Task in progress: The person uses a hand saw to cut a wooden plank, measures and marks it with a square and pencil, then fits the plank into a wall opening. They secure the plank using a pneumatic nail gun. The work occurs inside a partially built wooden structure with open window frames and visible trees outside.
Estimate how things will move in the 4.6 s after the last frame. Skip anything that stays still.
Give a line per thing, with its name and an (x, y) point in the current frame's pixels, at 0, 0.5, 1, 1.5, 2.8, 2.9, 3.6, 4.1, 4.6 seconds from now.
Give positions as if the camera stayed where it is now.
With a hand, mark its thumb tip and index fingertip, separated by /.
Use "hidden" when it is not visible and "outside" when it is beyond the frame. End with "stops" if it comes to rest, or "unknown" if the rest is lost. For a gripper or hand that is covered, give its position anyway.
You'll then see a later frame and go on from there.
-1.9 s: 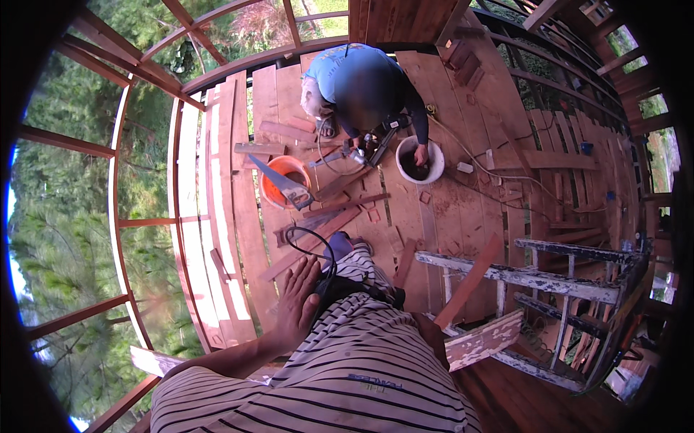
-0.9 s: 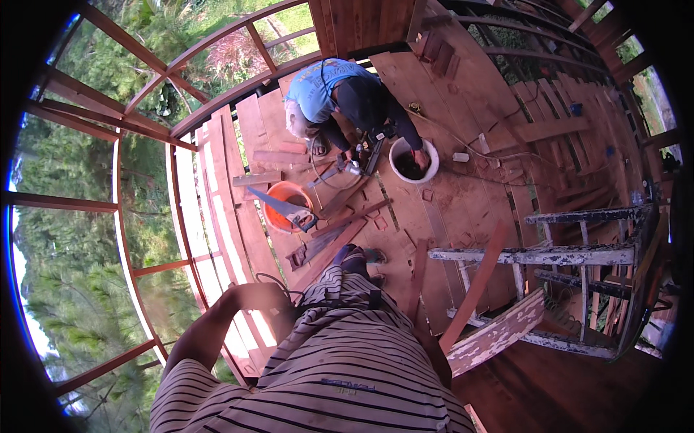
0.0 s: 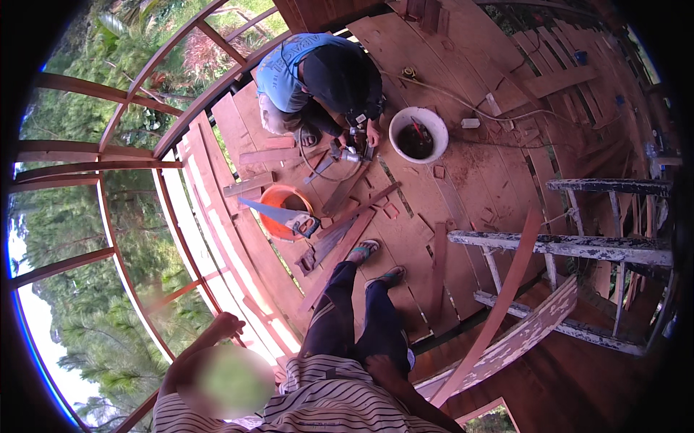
hand saw with black handle: (282, 215) (282, 215) (285, 216) (268, 260) (338, 267) (339, 275) (282, 321) (292, 376) (344, 355)
long narrow reddish wooden plank: (501, 310) (501, 310) (501, 310) (501, 310) (501, 310) (501, 310) (438, 374) (437, 375) (422, 387)
left hand: (245, 322)/(242, 330) (310, 236)/(318, 242) (298, 233)/(301, 228) (261, 275)/(261, 273) (376, 388)/(382, 385) (380, 393)/(385, 389) (447, 371)/(460, 367) (436, 377)/(452, 372) (426, 389)/(441, 387)
right hand: (369, 373)/(367, 369) (360, 388)/(358, 387) (366, 364)/(366, 366) (361, 346)/(361, 349) (386, 390)/(370, 373) (372, 395)/(360, 382) outside outside outside

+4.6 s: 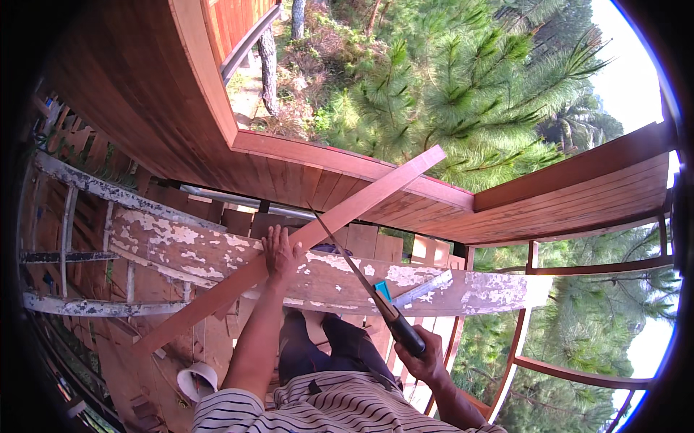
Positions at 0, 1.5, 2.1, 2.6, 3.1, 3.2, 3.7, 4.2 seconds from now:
hand saw with black handle: (367, 284) (351, 285) (339, 265) (341, 267) (319, 239) (320, 242) stops
long narrow reddish wooden plank: (306, 236) (295, 253) (300, 256) (299, 258) (304, 257) stops
left hand: (297, 245)/(283, 228) (300, 233)/(295, 242) (304, 238)/(298, 245) stops
right hand: (397, 348)/(401, 335) (380, 335)/(387, 308) (372, 309)/(370, 276) (376, 311)/(372, 276) (344, 273)/(346, 250) (346, 276)/(348, 250) (346, 288)/(346, 256) (349, 280)/(349, 253)

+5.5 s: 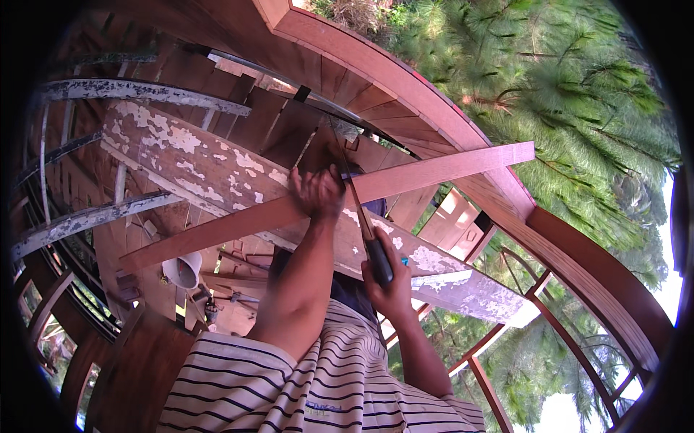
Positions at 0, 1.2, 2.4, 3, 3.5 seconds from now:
hand saw with black handle: (360, 211) (370, 238) (374, 252) (384, 281) (386, 279)
right hand: (370, 276)/(385, 239) (378, 294)/(388, 261) (384, 319)/(394, 289) (399, 347)/(407, 323) (400, 344)/(410, 316)

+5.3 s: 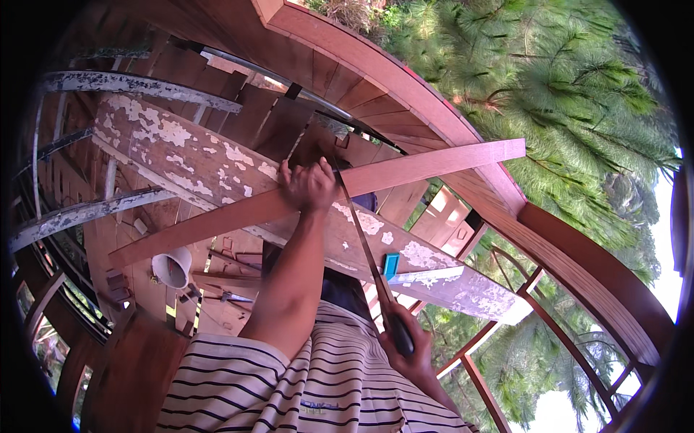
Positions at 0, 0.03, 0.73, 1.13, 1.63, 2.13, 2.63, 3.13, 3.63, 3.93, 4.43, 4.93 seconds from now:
hand saw with black handle: (372, 263) (376, 276) (353, 210) (369, 255) (371, 262) (373, 261) (376, 264) (381, 268) (381, 268) (351, 205) stops
left hand: (318, 162)/(317, 175) (317, 161)/(316, 174) (322, 154)/(319, 166) (322, 153)/(319, 169) (320, 152)/(318, 166) (321, 152)/(319, 167) (321, 155)/(319, 170) (320, 155)/(319, 170) (322, 153)/(319, 169) (319, 153)/(318, 167) (316, 150)/(314, 166) (317, 139)/(314, 154)
right hand: (380, 326)/(390, 295) (389, 348)/(398, 319) (359, 265)/(367, 237) (381, 320)/(389, 297) (381, 323)/(391, 297) (389, 330)/(398, 304) (395, 336)/(404, 308) (398, 340)/(409, 311) (398, 338)/(407, 309) (360, 260)/(367, 234) (353, 261)/(362, 233) (350, 252)/(361, 225)

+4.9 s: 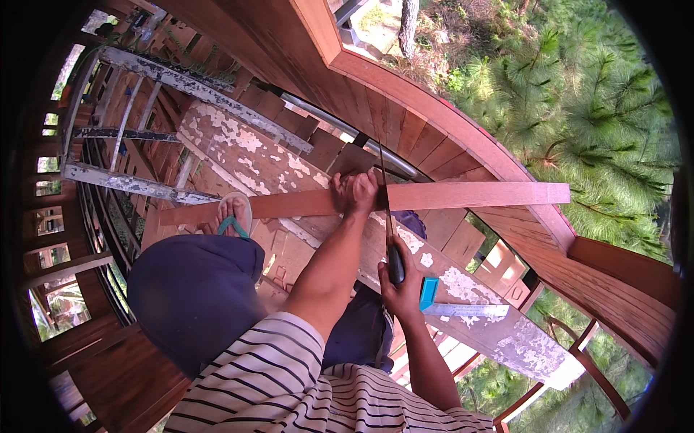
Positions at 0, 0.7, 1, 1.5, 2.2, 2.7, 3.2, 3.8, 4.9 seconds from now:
hand saw with black handle: (388, 220) (381, 222) (399, 272) (391, 230) (393, 248) (397, 262) (400, 279) (401, 284) (388, 230)
long narrow reddish wooden plank: (369, 199) (361, 195) (366, 202) (383, 200) (394, 213) (399, 215) (397, 218) (395, 213) (416, 209)
left hand: (367, 169)/(364, 183) (350, 166)/(342, 175) (359, 174)/(356, 188) (400, 148)/(384, 154) (447, 208)/(433, 195) (449, 209)/(435, 195) (449, 210)/(434, 196) (449, 205)/(438, 194) (449, 203)/(433, 188)
right hand: (382, 264)/(395, 237) (379, 263)/(388, 234) (400, 335)/(413, 301) (391, 278)/(400, 247) (392, 304)/(403, 272) (393, 326)/(407, 292) (396, 348)/(412, 314) (398, 355)/(411, 321) (386, 274)/(396, 244)

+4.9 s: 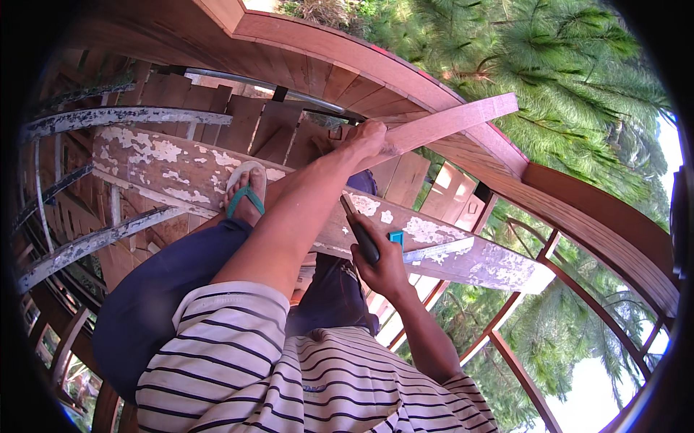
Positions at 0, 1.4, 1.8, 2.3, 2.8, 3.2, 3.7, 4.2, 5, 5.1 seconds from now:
hand saw with black handle: (346, 206) (343, 185) (347, 195) (345, 190) (367, 224) (387, 261) (487, 293) (490, 261) hidden hidden
long narrow reddish wooden plank: (361, 162) (337, 163) (336, 163) (337, 163) (341, 164) (343, 144) (330, 84) (172, 152) (231, 349) (257, 357)
left hand: (396, 152)/(374, 137) (393, 152)/(375, 135) (396, 151)/(373, 135) (395, 150)/(372, 134) (396, 149)/(374, 135) (385, 134)/(362, 113) (180, 154)/(171, 127) (162, 267)/(158, 253) (275, 390)/(272, 391) (290, 391)/(287, 396)
right hand: (356, 251)/(357, 219) (344, 243)/(350, 202) (359, 251)/(360, 215) (355, 248)/(353, 209) (381, 284)/(381, 242) (404, 340)/(411, 307) (431, 323)/(451, 318) (448, 251)/(462, 245) (401, 203)/(409, 175) (401, 205)/(408, 177)

